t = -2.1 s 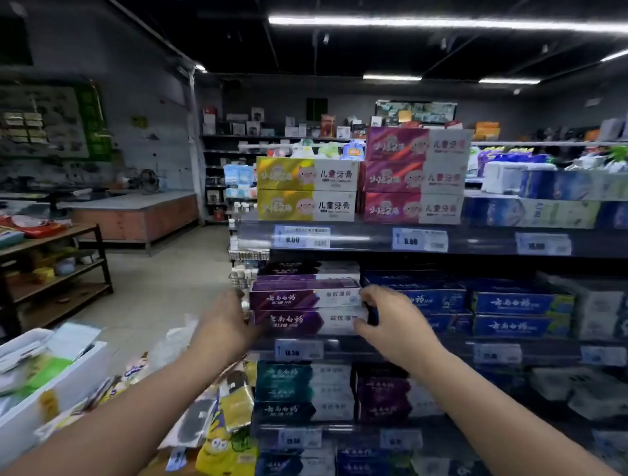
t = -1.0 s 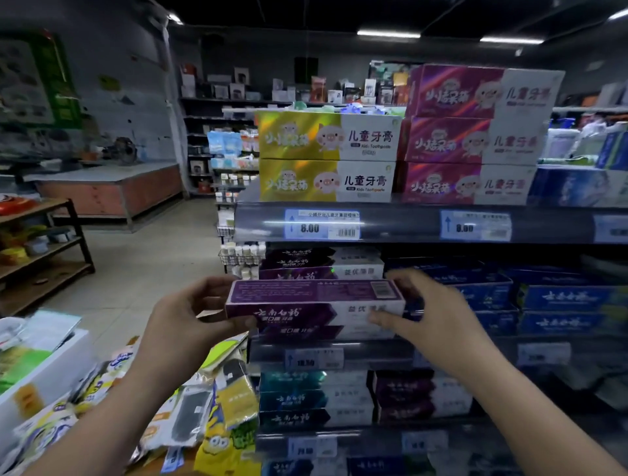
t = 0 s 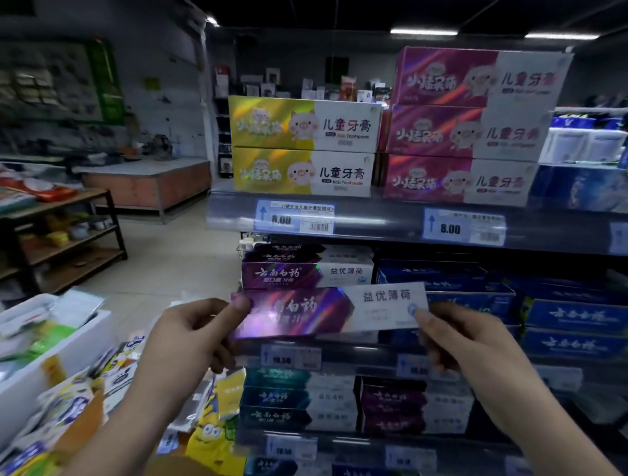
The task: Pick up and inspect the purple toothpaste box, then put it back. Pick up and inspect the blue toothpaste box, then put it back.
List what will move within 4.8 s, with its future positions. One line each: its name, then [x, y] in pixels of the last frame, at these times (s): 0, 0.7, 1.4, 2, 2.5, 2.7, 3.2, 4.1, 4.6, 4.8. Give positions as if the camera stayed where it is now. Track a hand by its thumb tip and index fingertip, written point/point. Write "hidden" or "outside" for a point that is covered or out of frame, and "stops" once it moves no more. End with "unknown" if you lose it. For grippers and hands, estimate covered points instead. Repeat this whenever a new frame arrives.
purple and white toothpaste box: [330, 310] [325, 299] [319, 290] [298, 280] [304, 289] stops
blue toothpaste box: [451, 300] [451, 300] [451, 300] [451, 300] [451, 300] [451, 300] [462, 305] [516, 301] [502, 295] [498, 299]
left hand: [248, 302]/[248, 327] [246, 281]/[257, 287] [238, 298]/[254, 282] [228, 278]/[233, 262] [242, 291]/[242, 272] [246, 292]/[241, 262] [420, 322]/[387, 278] [445, 314]/[415, 270] [412, 310]/[421, 277] [409, 313]/[419, 282]
right hand: [415, 311]/[408, 321] [411, 305]/[399, 294] [371, 311]/[380, 263] [362, 293]/[365, 251] [372, 295]/[369, 265] [445, 288]/[437, 270] [503, 314]/[499, 267] [557, 300]/[552, 277] [548, 319]/[556, 289] [547, 327]/[557, 299]

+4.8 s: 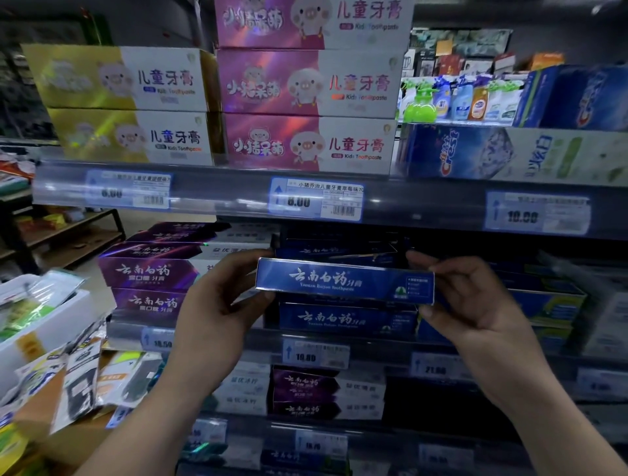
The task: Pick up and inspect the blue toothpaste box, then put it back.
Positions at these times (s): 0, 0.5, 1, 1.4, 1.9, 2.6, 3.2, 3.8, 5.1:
blue toothpaste box: [344, 282] [347, 271] [339, 288] [328, 285] stops
blue toothpaste box with lime end: [545, 301] [545, 301] [545, 301] [545, 301] [486, 307] [600, 374] [593, 390] [490, 291] [405, 290]
left hand: [271, 296]/[275, 262] [282, 282]/[276, 243] [289, 296]/[278, 251] [381, 290]/[375, 259] [428, 313]/[426, 271] outside/[550, 329] outside [481, 312]/[446, 258] outside/[589, 273]
right hand: [421, 313]/[427, 282] [412, 287]/[417, 254] [409, 298]/[413, 258] [570, 298]/[568, 263] [563, 307]/[561, 277] outside outside [620, 327]/outside outside

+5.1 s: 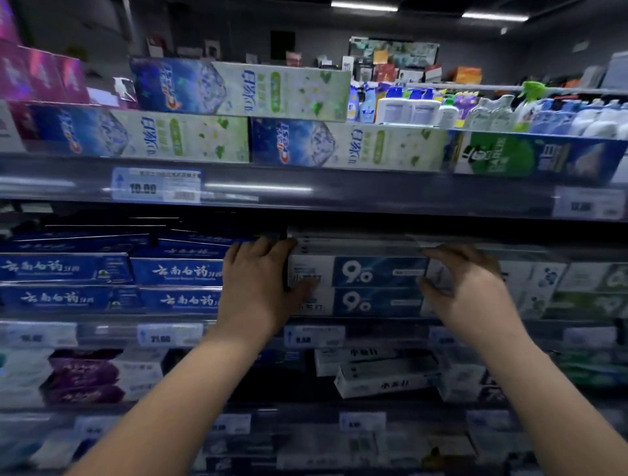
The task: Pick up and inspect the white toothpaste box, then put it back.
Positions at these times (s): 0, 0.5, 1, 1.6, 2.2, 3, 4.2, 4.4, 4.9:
teal and white 9.0 toothpaste box: [357, 270] [366, 270] [348, 282] [369, 282] [390, 287] [346, 271] [308, 272] stops
white toothpaste box: [515, 275] [515, 275] [515, 275] [515, 275] [515, 275] [515, 275] [532, 278] [565, 279] [545, 279]
left hand: [313, 278]/[291, 241] [318, 273]/[302, 242] [277, 267]/[260, 287] [299, 301]/[298, 290] [403, 319]/[352, 277] [298, 272]/[292, 255] [501, 298]/[470, 257] [500, 284]/[472, 246] [466, 279]/[444, 270]
right hand: [422, 278]/[426, 254] [419, 273]/[432, 256] [430, 284]/[430, 273] [456, 318]/[461, 270] [462, 292]/[459, 292] [419, 297]/[411, 271] [542, 296]/[552, 264] [581, 298]/[592, 254] [612, 289]/[600, 281]

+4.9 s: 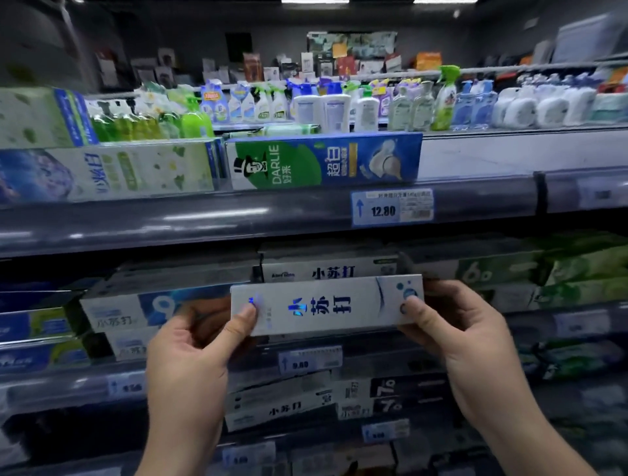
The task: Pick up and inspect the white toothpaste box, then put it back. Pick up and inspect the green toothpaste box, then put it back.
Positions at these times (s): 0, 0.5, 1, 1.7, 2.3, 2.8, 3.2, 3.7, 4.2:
white toothpaste box: [327, 304] [331, 313] [368, 294] [337, 275] [322, 291] [302, 288] stops
green and white 6.0 toothpaste box: [473, 270] [473, 270] [473, 270] [473, 270] [473, 270] [473, 270] [463, 275] [543, 275] [546, 280]
left hand: [249, 313]/[242, 301] [251, 331]/[259, 313] [348, 322]/[286, 295] [286, 295]/[264, 275] [284, 304]/[269, 302] [451, 280]/[409, 250] [455, 287]/[411, 260] [563, 288]/[474, 290] [524, 318]/[504, 270]
right hand: [414, 304]/[412, 292] [403, 364]/[423, 303] [452, 293]/[437, 285] [432, 280]/[419, 271] [425, 319]/[409, 281] [551, 273]/[545, 237] [531, 269]/[524, 241] outside/[620, 247] outside

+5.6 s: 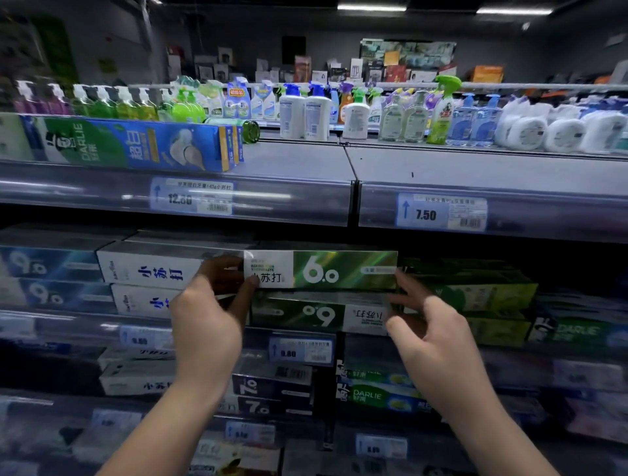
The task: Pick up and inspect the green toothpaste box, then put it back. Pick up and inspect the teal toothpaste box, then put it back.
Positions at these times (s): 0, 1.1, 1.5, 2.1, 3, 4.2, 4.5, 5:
green and white 6.0 toothpaste box: [321, 270] [293, 280] stops
green Darlie toothpaste box: [476, 295] [476, 295] [473, 292] [462, 317] [575, 327] [520, 297] [525, 303] [548, 304]
left hand: [253, 278]/[240, 263] [420, 324]/[394, 273] [421, 306]/[405, 277] [397, 304]/[392, 280] [462, 331]/[444, 315] [427, 309]/[419, 298] [423, 319]/[412, 318] [578, 347]/[542, 306]
right hand: [387, 311]/[390, 312] [532, 321]/[545, 278] [548, 325]/[540, 283] [555, 336]/[559, 317] outside/[600, 313] [548, 319]/[540, 293] [565, 321]/[555, 298] outside

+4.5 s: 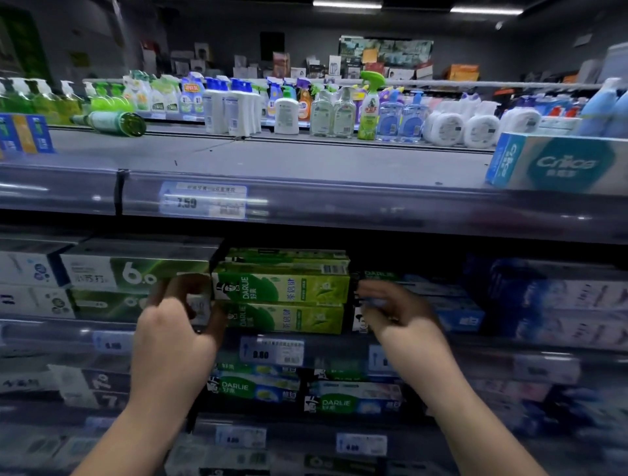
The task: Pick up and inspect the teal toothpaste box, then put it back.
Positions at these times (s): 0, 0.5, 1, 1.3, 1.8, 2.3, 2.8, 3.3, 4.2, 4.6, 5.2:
green and blue Darlie toothpaste box: [446, 320] [446, 320] [419, 317] [424, 299] [399, 306] [396, 299] [409, 304] [412, 303] [425, 316] [400, 314] [400, 314]
left hand: [219, 307]/[202, 307] [384, 332]/[366, 294] [374, 331]/[363, 300] [383, 299]/[373, 269] [319, 304]/[309, 313] [323, 311]/[307, 302] [385, 334]/[365, 292] [331, 324]/[327, 288] [368, 330]/[374, 304] [515, 313]/[496, 269] [514, 289]/[506, 260]
right hand: [366, 307]/[358, 285] [483, 331]/[480, 299] [471, 338]/[476, 309] [480, 315]/[492, 291] [482, 315]/[475, 307] [479, 325]/[477, 306] [470, 322]/[469, 306] [513, 314]/[509, 303] [513, 343]/[506, 316] outside outside

